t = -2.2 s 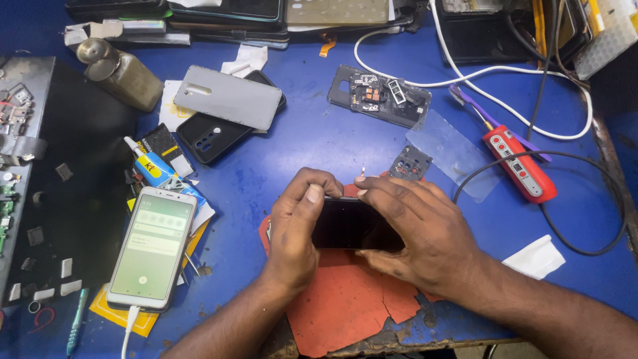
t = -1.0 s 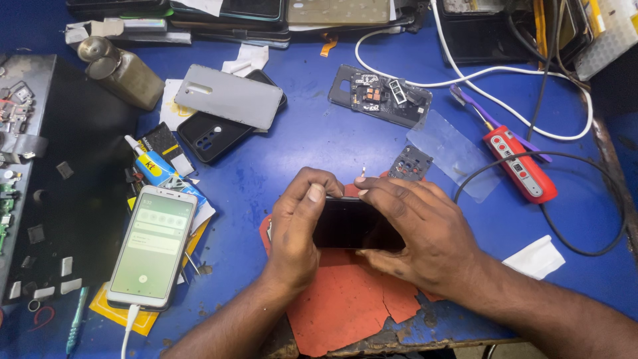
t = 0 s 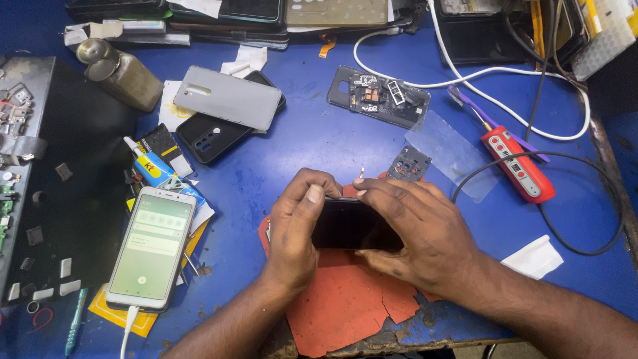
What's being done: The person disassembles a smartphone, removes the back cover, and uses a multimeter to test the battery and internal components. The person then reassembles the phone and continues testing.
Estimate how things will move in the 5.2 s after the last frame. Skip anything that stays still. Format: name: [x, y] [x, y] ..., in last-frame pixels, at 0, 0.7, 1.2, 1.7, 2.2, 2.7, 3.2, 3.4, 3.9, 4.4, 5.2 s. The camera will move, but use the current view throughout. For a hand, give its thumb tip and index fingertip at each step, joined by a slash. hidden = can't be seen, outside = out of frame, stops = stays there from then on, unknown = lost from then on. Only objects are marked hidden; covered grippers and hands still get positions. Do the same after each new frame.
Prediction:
black smartphone with open back: [356, 223] [355, 224] [356, 223] [354, 224] [355, 223] [358, 216] [377, 203] [375, 202] [359, 201] [322, 192] [343, 206]
left hand: [315, 191]/[335, 196] [317, 191]/[334, 197] [321, 195]/[334, 195] [325, 199]/[349, 200] [317, 196]/[343, 187] [310, 198]/[336, 179] [367, 225]/[368, 191] [364, 222]/[366, 210] [362, 223]/[355, 170] [338, 205]/[346, 164] [348, 222]/[358, 192]
right hand: [360, 258]/[363, 192] [361, 258]/[362, 192] [363, 257]/[363, 193] [364, 257]/[368, 189] [362, 257]/[366, 191] [365, 250]/[374, 187] [376, 240]/[405, 171] [372, 242]/[406, 168] [413, 216]/[413, 197] [369, 235]/[371, 213] [388, 202]/[390, 184]

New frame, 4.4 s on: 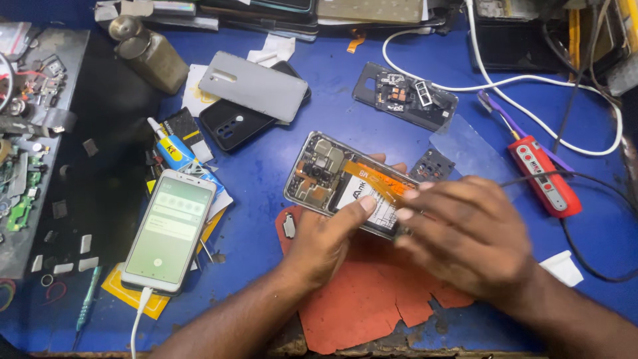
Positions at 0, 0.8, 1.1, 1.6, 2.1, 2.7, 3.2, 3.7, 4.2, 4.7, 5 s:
black smartphone with open back: [354, 187] [371, 203] [387, 216] [396, 224] [396, 227] [397, 228] [394, 225] [389, 224] [384, 228] [380, 223] [384, 220]
left hand: [369, 202]/[378, 161] [376, 219]/[387, 190] [388, 222]/[408, 190] [398, 229]/[409, 228] [398, 236]/[411, 228] [396, 241]/[405, 233] [392, 235]/[403, 188] [390, 227]/[404, 184] [387, 217]/[403, 199] [383, 210]/[400, 187] [387, 222]/[401, 181]
right hand: [400, 234]/[406, 212] [420, 202]/[424, 184] [419, 212]/[425, 200] [406, 220]/[410, 203] [404, 222]/[408, 204] [403, 221]/[412, 208] [435, 202]/[449, 194] stops

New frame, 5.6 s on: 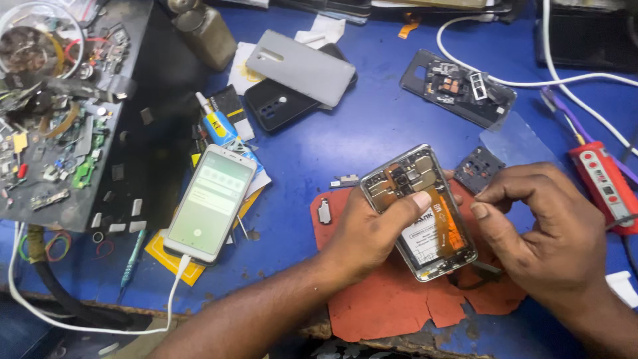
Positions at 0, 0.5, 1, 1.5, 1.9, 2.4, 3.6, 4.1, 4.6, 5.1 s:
black smartphone with open back: [419, 211] [416, 210] [417, 203] [396, 175] [387, 160] [388, 162] [391, 160] [395, 156] [395, 161] [397, 163]
black charging cable: hidden hidden hidden hidden [623, 188] [626, 189] [621, 189] [625, 179] [619, 175] [619, 178]
left hand: [422, 198]/[442, 177] [423, 194]/[442, 178] [419, 187]/[438, 166] [398, 180]/[399, 125] [390, 173]/[382, 112] [399, 174]/[382, 114] [396, 193]/[392, 112] [395, 206]/[386, 95] [388, 219]/[396, 104] [388, 220]/[400, 110]
right hand: [476, 205]/[495, 200] [470, 205]/[487, 195] [471, 207]/[487, 200] [481, 196]/[488, 178] [457, 218]/[465, 192] [449, 227]/[459, 202] [450, 222]/[461, 198] [463, 210]/[467, 186] [464, 211]/[471, 182] [461, 215]/[471, 188]

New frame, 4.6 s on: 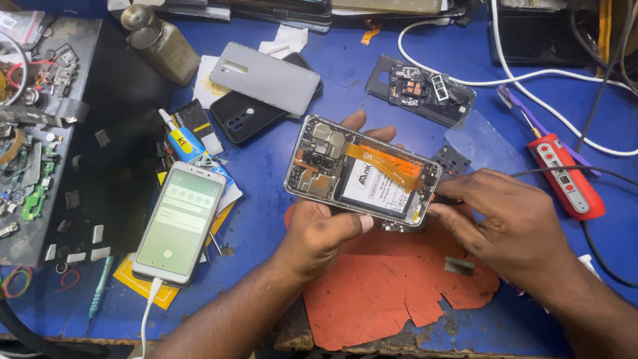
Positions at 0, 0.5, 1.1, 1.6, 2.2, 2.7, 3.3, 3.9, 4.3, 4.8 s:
black smartphone with open back: [362, 171] [364, 173] [366, 162] [361, 164] [358, 165] [350, 165] [352, 167] [356, 169] [339, 159] [345, 160]
black charging cable: [566, 168] [568, 166] [561, 170] [564, 171] [633, 157] outside outside outside [611, 146] [596, 137]
left hand: [360, 227]/[358, 118] [361, 227]/[363, 124] [378, 191]/[368, 159] [374, 189]/[366, 163] [373, 189]/[364, 164] [379, 195]/[373, 173] [381, 197]/[377, 178] [381, 197]/[378, 175] [358, 175]/[349, 145] [367, 181]/[356, 150]
right hand: [435, 214]/[437, 186] [433, 219]/[439, 192] [431, 209]/[431, 206] [419, 219]/[425, 200] [418, 218]/[423, 200] [411, 221]/[419, 203] [417, 221]/[429, 211] [424, 221]/[439, 220] [433, 208]/[420, 182] [420, 216]/[423, 191]

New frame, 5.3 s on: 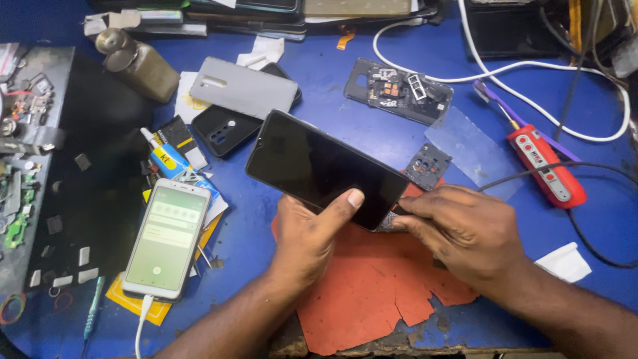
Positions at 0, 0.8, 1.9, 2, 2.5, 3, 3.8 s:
black smartphone with open back: [327, 171] [363, 192] [373, 188] [370, 200] [334, 259] [338, 265] [340, 266]
black charging cable: [553, 166] [382, 270] stops
left hand: [355, 195]/[353, 175] [389, 229]/[395, 207] [221, 181]/[258, 172] [143, 193]/[185, 177] outside [76, 332]/[39, 335] outside
right hand: [399, 221]/[406, 204] [420, 222]/[407, 194] [425, 210]/[419, 188] [417, 215]/[409, 195] [378, 266]/[370, 253] [385, 301]/[363, 277] [364, 282]/[361, 273]

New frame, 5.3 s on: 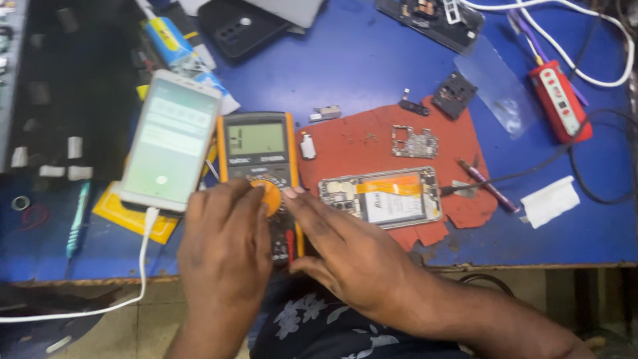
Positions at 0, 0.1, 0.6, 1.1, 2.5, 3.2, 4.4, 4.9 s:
black charging cable: [553, 157] [553, 157] [578, 137] hidden [488, 126] stops
red multimeter probe with lead: [290, 246] [290, 246] [290, 246] [284, 265] [248, 318] [194, 335] [374, 292] [360, 273]
black multimeter probe with lead: hidden hidden [272, 259] [261, 270] [258, 309] [201, 331] [474, 254] [429, 258]
left hand: [263, 208]/[260, 187] [267, 206]/[264, 185] [268, 288]/[271, 285] [262, 291]/[239, 277] [243, 341]/[243, 341] outside [416, 318]/[422, 264] [373, 259]/[366, 250]
right hand: [297, 273]/[293, 192] [313, 276]/[309, 202] [451, 211]/[449, 190] [474, 179]/[474, 162] [366, 209]/[370, 191] [378, 221]/[367, 196] [438, 245]/[445, 227] [395, 255]/[411, 251]

